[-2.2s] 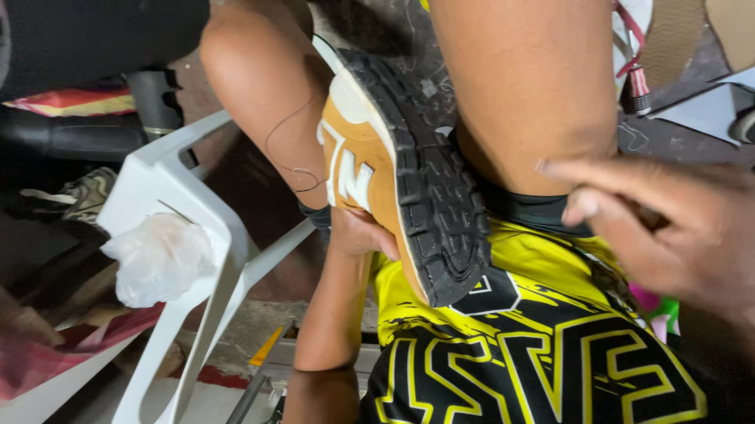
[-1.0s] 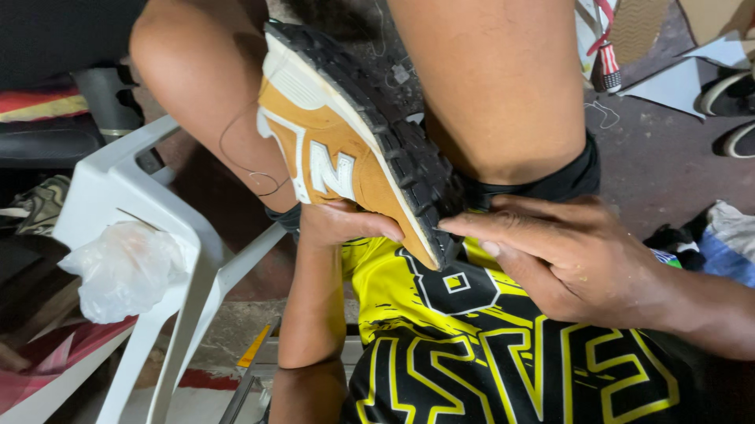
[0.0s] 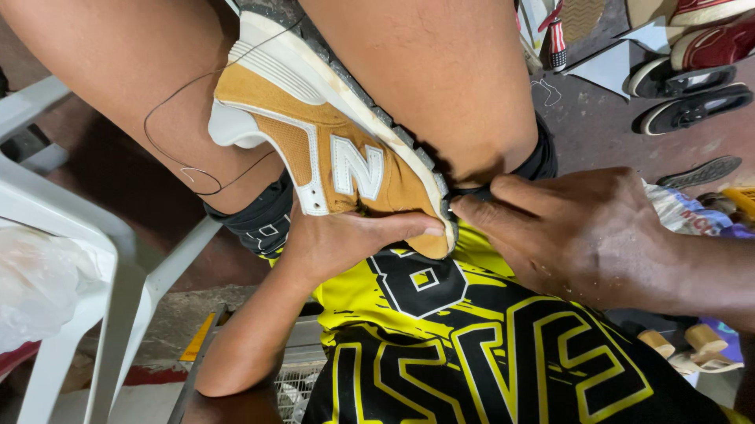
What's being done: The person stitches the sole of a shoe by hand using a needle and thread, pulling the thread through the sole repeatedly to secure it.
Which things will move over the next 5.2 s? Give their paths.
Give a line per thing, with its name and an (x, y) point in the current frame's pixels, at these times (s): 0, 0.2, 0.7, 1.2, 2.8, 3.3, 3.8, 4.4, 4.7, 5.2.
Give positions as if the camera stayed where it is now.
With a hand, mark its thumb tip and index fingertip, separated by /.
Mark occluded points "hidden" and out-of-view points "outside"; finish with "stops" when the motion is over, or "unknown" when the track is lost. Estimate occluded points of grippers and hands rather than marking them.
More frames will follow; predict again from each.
tan and white sneaker: (336, 141) (334, 140) (338, 129) (341, 133) (386, 139) (407, 96) (425, 146) (353, 147) (349, 147) (342, 143)
brass-handled stitching awl: (454, 212) hidden hidden hidden hidden hidden hidden (496, 190) (488, 189) (483, 184)
black thread: (146, 127) (146, 127) (146, 127) (146, 127) (212, 165) (297, 139) (272, 148) (235, 160) (237, 165) (240, 167)
left hand: (432, 231)/(397, 175) (428, 245)/(411, 196) (438, 224)/(395, 173) (437, 230)/(405, 181) (309, 206)/(325, 206) (429, 165)/(417, 140) (418, 185)/(421, 144) (362, 199)/(367, 166) (361, 202)/(366, 171) (358, 196)/(363, 166)
right hand: (495, 232)/(467, 203) (522, 235)/(474, 198) (505, 215)/(475, 186) (499, 202)/(493, 192) (424, 271)/(391, 263) (463, 219)/(424, 217) (573, 172)/(532, 145) (516, 201)/(510, 190) (507, 203)/(506, 186) (494, 209)/(496, 180)

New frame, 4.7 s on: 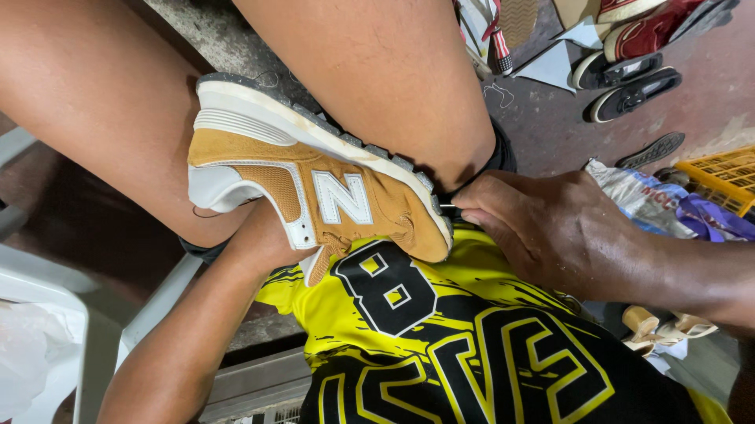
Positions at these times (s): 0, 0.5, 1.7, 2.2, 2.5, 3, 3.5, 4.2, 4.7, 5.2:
tan and white sneaker: (316, 174) (309, 172) (312, 187) (312, 191) (318, 190) (322, 182) (315, 184) (340, 164) stops
brass-handled stitching awl: (454, 207) (449, 203) hidden hidden hidden hidden hidden (565, 174) (546, 182) (483, 206)
black thread: (203, 212) (205, 214) hidden hidden hidden (232, 221) (329, 206) (488, 183) (468, 195) (444, 210)
left hand: (337, 227)/(337, 196) (333, 222)/(333, 192) (340, 237)/(344, 188) (346, 250)/(353, 204) (341, 252)/(340, 211) (337, 242)/(335, 206) (327, 244)/(327, 208) (289, 244)/(283, 223) (497, 194)/(495, 180) (432, 219)/(445, 191)
right hand: (474, 219)/(471, 202) (463, 226)/(461, 197) (522, 230)/(467, 194) (512, 234)/(462, 205) (523, 228)/(477, 205) (477, 224)/(498, 191) (479, 223)/(529, 191) (508, 189)/(570, 168) (499, 210)/(533, 179) (463, 223)/(461, 206)

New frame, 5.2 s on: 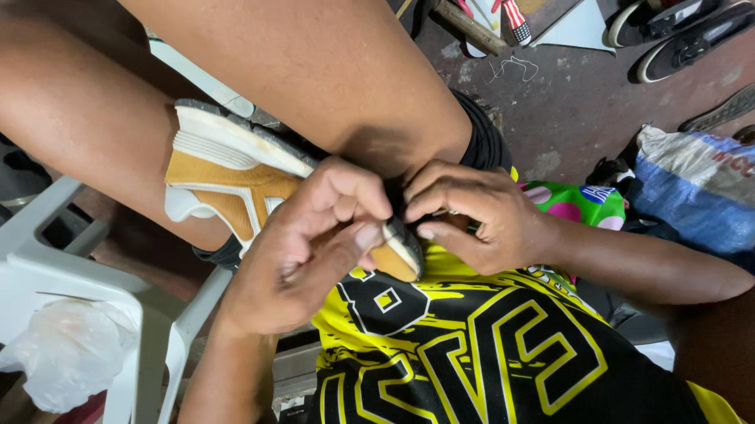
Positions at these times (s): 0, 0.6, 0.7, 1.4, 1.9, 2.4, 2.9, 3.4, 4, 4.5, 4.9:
tan and white sneaker: (265, 188) (265, 188) (265, 188) (265, 188) (265, 188) (278, 205) (284, 200) (289, 197) (291, 194) (284, 205) (287, 206)
brass-handled stitching awl: (441, 214) (520, 207) (539, 197) (480, 216) (443, 227) (446, 210) (457, 204) (460, 202) (457, 199) (440, 217) (461, 194)
black thread: (395, 221) (398, 248) (444, 226) (439, 255) (431, 242) (315, 227) (230, 217) (165, 209) (179, 204) hidden hidden
left hand: (368, 236)/(376, 209) (360, 249)/(392, 184) (394, 256)/(419, 178) (431, 263)/(401, 119) (397, 248)/(391, 173) (275, 246)/(271, 224) (240, 248)/(247, 245) (104, 233)/(91, 274) (173, 252)/(169, 252) (291, 264)/(287, 233) (300, 251)/(291, 229)
right hand: (422, 232)/(417, 215) (488, 238)/(487, 241) (503, 236)/(500, 241) (537, 144)/(529, 134) (457, 213)/(434, 174) (408, 260)/(394, 182) (421, 253)/(411, 183) (416, 247)/(411, 188) (423, 250)/(417, 182) (413, 276)/(397, 182) (443, 275)/(404, 172)

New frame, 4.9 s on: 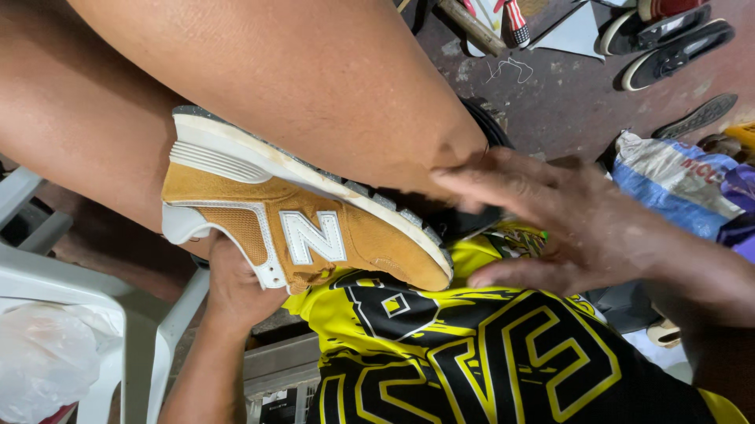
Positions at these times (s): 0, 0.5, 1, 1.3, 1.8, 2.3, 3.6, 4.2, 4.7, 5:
tan and white sneaker: (301, 210) (306, 214) (309, 224) (312, 206) (316, 233) (309, 234) (287, 208) (292, 202) (293, 190) (280, 203)
brass-handled stitching awl: (491, 203) (536, 165) (462, 263) (493, 176) (514, 137) (393, 326) hidden hidden hidden hidden
black thread: hidden hidden (483, 167) (170, 239) hidden hidden (191, 268) stops
left hand: (312, 255)/(303, 233) (297, 276)/(300, 253) (318, 278)/(317, 260) (331, 313)/(341, 244) (376, 301)/(373, 258) (364, 305)/(359, 258) (406, 270)/(391, 242) (412, 273)/(379, 232) (413, 275)/(386, 231) (365, 306)/(351, 258)
right hand: (473, 285)/(434, 179) (523, 188)/(526, 212) (419, 268)/(457, 270) (465, 211)/(478, 216) (510, 163)/(470, 162) (449, 316)/(409, 306) (464, 259)/(432, 236) (487, 248)/(445, 226) (469, 237)/(460, 236) (465, 224)/(459, 218)

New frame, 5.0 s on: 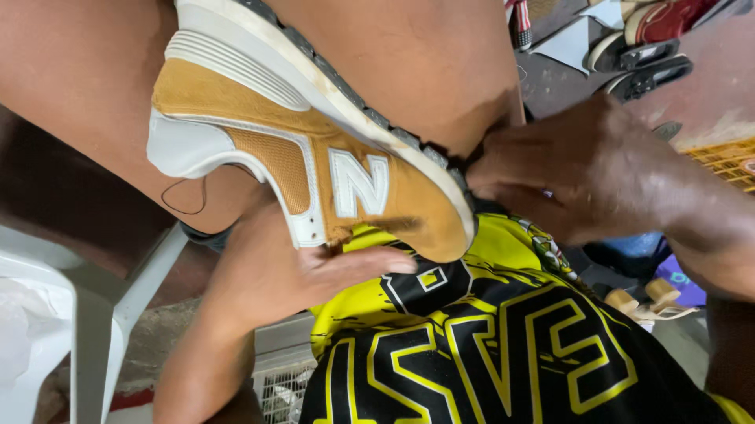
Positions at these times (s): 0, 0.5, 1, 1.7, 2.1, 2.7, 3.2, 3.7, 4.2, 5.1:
tan and white sneaker: (309, 141) (336, 151) (337, 145) (323, 139) (321, 137) (316, 145) (315, 140) (314, 150) (372, 111) (372, 111)
brass-handled stitching awl: hidden (521, 177) (526, 168) (487, 177) (471, 182) (463, 186) (498, 167) (536, 146) (579, 152) (499, 188)
black thread: (177, 207) (216, 193) (222, 180) (487, 77) (478, 99) (468, 107) (470, 100) (475, 131) (479, 133) (432, 209)
left hand: (393, 265)/(379, 214) (101, 205)/(81, 199) (269, 232)/(256, 229) (347, 210)/(350, 167) (343, 209)/(341, 164) (342, 216)/(342, 183) (346, 221)/(348, 166) (330, 221)/(335, 174) (304, 218)/(290, 201) (391, 209)/(393, 190)
right hand: (496, 191)/(493, 183) (484, 218)/(472, 159) (393, 278)/(377, 261) (453, 235)/(438, 187) (501, 192)/(483, 176) (489, 200)/(469, 178) (488, 211)/(476, 178) (498, 184)/(577, 148) (523, 181)/(594, 152) (462, 206)/(459, 192)

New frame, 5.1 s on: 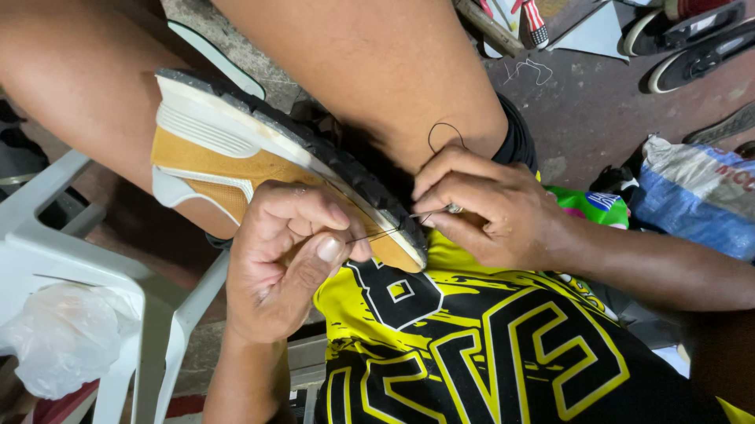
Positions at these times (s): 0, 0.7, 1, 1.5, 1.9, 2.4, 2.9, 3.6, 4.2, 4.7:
tan and white sneaker: (277, 165) (277, 165) (277, 165) (277, 165) (277, 165) (277, 165) (281, 181) (281, 178) (288, 175) (307, 162)
brass-handled stitching awl: (451, 208) (425, 205) (439, 210) (461, 217) (578, 25) (524, 113) (473, 195) (464, 195) (464, 207) (466, 199)
black thread: (383, 233) (437, 253) (418, 240) (457, 250) (488, 118) (465, 238) (453, 154) (206, 236) (482, 133) (226, 190)
left hand: (333, 239)/(330, 223) (446, 265)/(432, 134) (430, 236)/(391, 135) (461, 261)/(445, 125) (468, 254)/(433, 105) (467, 243)/(430, 98) (233, 240)/(239, 213) (170, 239)/(178, 284) (249, 239)/(227, 233) (93, 189)/(87, 191)
right hand: (429, 225)/(423, 212) (440, 197)/(435, 186) (557, 159)/(558, 153) (449, 220)/(447, 194) (552, 45)/(566, 35) (506, 207)/(486, 175) (444, 236)/(432, 160) (426, 248)/(420, 168) (421, 258)/(419, 180) (421, 241)/(425, 168)

